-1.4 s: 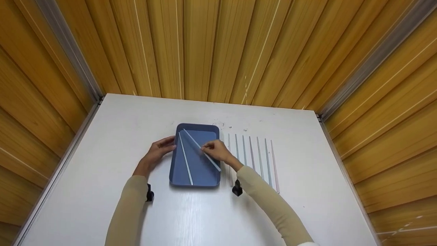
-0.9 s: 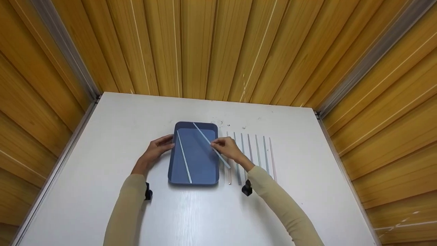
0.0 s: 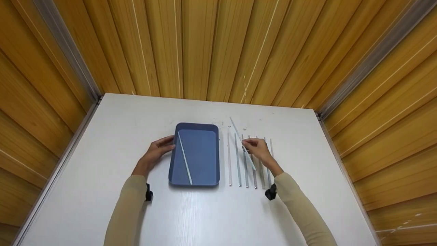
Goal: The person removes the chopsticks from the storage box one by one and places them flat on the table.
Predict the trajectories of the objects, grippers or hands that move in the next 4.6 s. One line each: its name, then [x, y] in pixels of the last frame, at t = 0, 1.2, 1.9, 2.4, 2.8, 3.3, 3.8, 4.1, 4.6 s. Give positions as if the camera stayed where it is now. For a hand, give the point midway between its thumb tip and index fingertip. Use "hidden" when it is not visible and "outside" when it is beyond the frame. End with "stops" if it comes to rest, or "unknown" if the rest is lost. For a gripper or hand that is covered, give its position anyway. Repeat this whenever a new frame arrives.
light blue chopstick: [242, 143] [284, 159] [282, 164] stops
right hand: [246, 144] [288, 158] [285, 164] [285, 165] [286, 165] [283, 160] [267, 153] [255, 146] [228, 136]

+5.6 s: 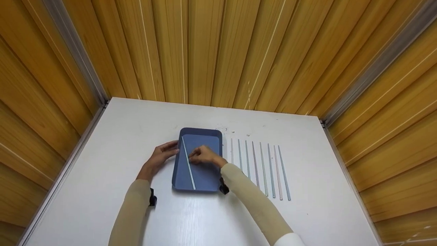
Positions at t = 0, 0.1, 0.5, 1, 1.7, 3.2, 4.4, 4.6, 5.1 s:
pale green chopstick: [188, 163] [188, 163] [188, 163] [190, 163] [197, 160] [216, 157] [247, 161] [253, 161] [264, 165]
right hand: [193, 161] [192, 162] [192, 164] [193, 167] [202, 164] [219, 160] [250, 163] [256, 163] [267, 165]

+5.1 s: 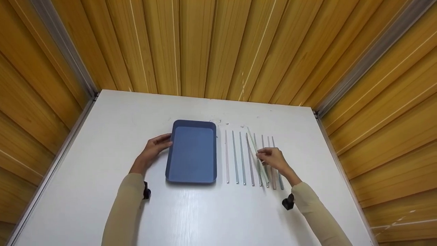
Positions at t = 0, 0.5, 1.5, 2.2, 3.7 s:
pale green chopstick: [258, 156] [271, 158] [286, 161] [286, 162] [284, 164]
right hand: [261, 156] [274, 158] [289, 161] stops

